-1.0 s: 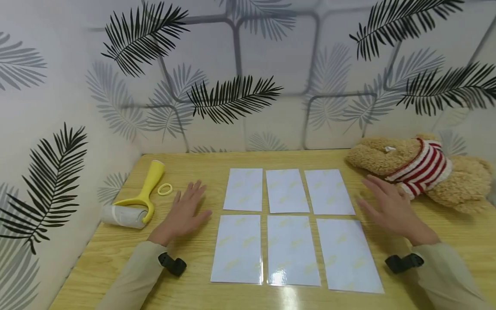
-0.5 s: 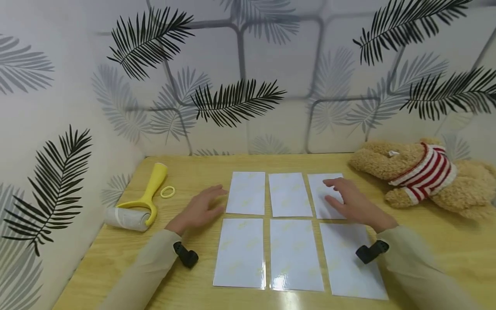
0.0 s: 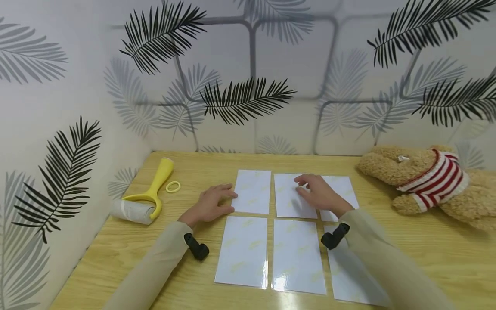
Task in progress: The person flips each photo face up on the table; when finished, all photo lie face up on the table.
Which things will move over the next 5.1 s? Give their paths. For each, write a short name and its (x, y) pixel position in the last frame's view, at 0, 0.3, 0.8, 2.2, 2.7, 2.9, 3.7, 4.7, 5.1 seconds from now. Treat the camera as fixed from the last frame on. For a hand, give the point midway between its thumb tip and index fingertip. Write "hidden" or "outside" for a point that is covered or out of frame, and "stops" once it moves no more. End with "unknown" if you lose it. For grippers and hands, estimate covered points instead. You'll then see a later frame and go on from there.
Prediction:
photo of a potted plant: (252, 191) (252, 191) (250, 190) (244, 177) (240, 181) (242, 183) (259, 185) (251, 191) (251, 189)
left hand: (238, 199) (237, 199) (236, 199) (228, 176) (233, 170) (237, 166) (253, 192) (240, 193) (252, 190)
right hand: (293, 182) (274, 179) (269, 176) (254, 176) (247, 172) (250, 164) (268, 173) (272, 178) (302, 180)

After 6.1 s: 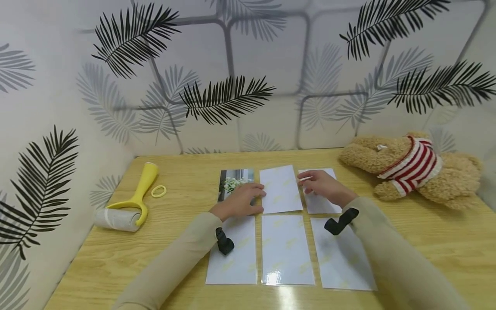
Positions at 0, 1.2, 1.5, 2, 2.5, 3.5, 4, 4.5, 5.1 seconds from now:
photo of pink flowers: (281, 189) (276, 172) (276, 176) (274, 178) (278, 184) (291, 186) (281, 189) stops
left hand: (265, 198) (255, 171) (257, 171) (263, 170) (275, 174) (285, 197) (274, 199) (272, 198) (281, 192)
right hand: (296, 178) (288, 171) (285, 177) (274, 175) (278, 163) (299, 180) (291, 186) (288, 188) (320, 180)

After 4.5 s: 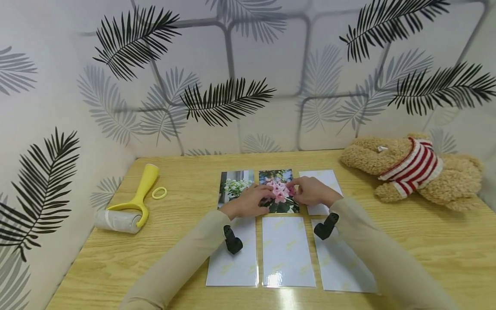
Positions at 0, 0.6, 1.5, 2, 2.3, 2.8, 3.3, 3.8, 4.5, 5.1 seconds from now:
photo of orange autumn leaves: (322, 191) (322, 191) (322, 191) (324, 189) (326, 186) (324, 177) (319, 181) (322, 185) (334, 191) (342, 189)
left hand: (273, 200) (281, 193) (310, 200) (310, 198) (309, 193) (299, 173) (303, 174) (312, 174) (329, 186) (333, 197)
right hand: (289, 189) (321, 181) (337, 185) (326, 179) (327, 177) (329, 172) (316, 179) (317, 170) (328, 167) (347, 175)

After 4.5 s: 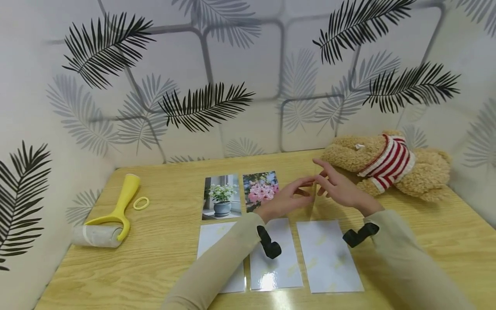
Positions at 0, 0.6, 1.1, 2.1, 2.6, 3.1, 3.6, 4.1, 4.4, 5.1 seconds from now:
photo of orange autumn leaves: (315, 189) (323, 188) (315, 191) (305, 191) stops
photo of a red flower: (221, 256) (221, 256) (221, 256) (221, 256) (221, 256) (221, 256) (221, 256) (218, 256) (216, 253) (215, 242)
left hand: (311, 185) (316, 196) (306, 204) (299, 204) (282, 217) (228, 231) (208, 256) (205, 261) (206, 260) (193, 229)
right hand: (309, 167) (328, 173) (323, 183) (316, 183) (306, 186) (273, 203) (248, 218) (241, 219) (231, 230) (226, 228)

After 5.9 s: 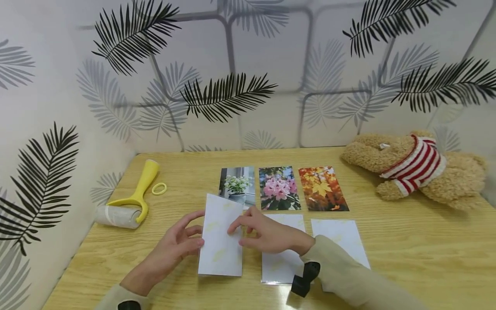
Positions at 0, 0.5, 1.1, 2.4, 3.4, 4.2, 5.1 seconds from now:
photo of a red flower: (222, 236) (219, 240) (234, 251) (230, 248) stops
photo of reeds at sunset: (284, 250) (284, 250) (284, 250) (284, 250) (284, 250) (288, 247) (286, 229)
left hand: (212, 219) (216, 218) (237, 240) (225, 247) (264, 246) (273, 251) (263, 215)
right hand: (237, 231) (233, 216) (236, 219) (240, 231) (296, 222) (297, 210) (293, 214)

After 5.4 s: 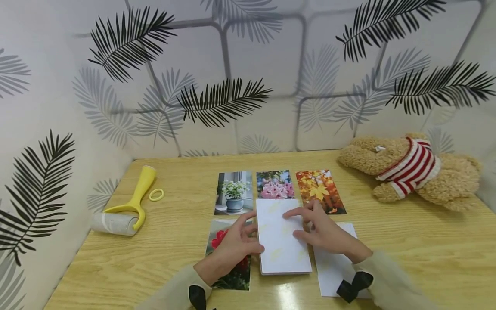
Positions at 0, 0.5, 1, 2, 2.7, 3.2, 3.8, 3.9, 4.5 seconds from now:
photo of reeds at sunset: (282, 236) (277, 239) (286, 238) (286, 254) (284, 254) (282, 249) stops
left hand: (262, 221) (268, 218) (286, 241) (276, 261) (275, 258) (317, 256) (323, 264) stops
right hand: (286, 219) (277, 218) (286, 226) (289, 238) (304, 229) (336, 225) (349, 209) (351, 209) (349, 247)

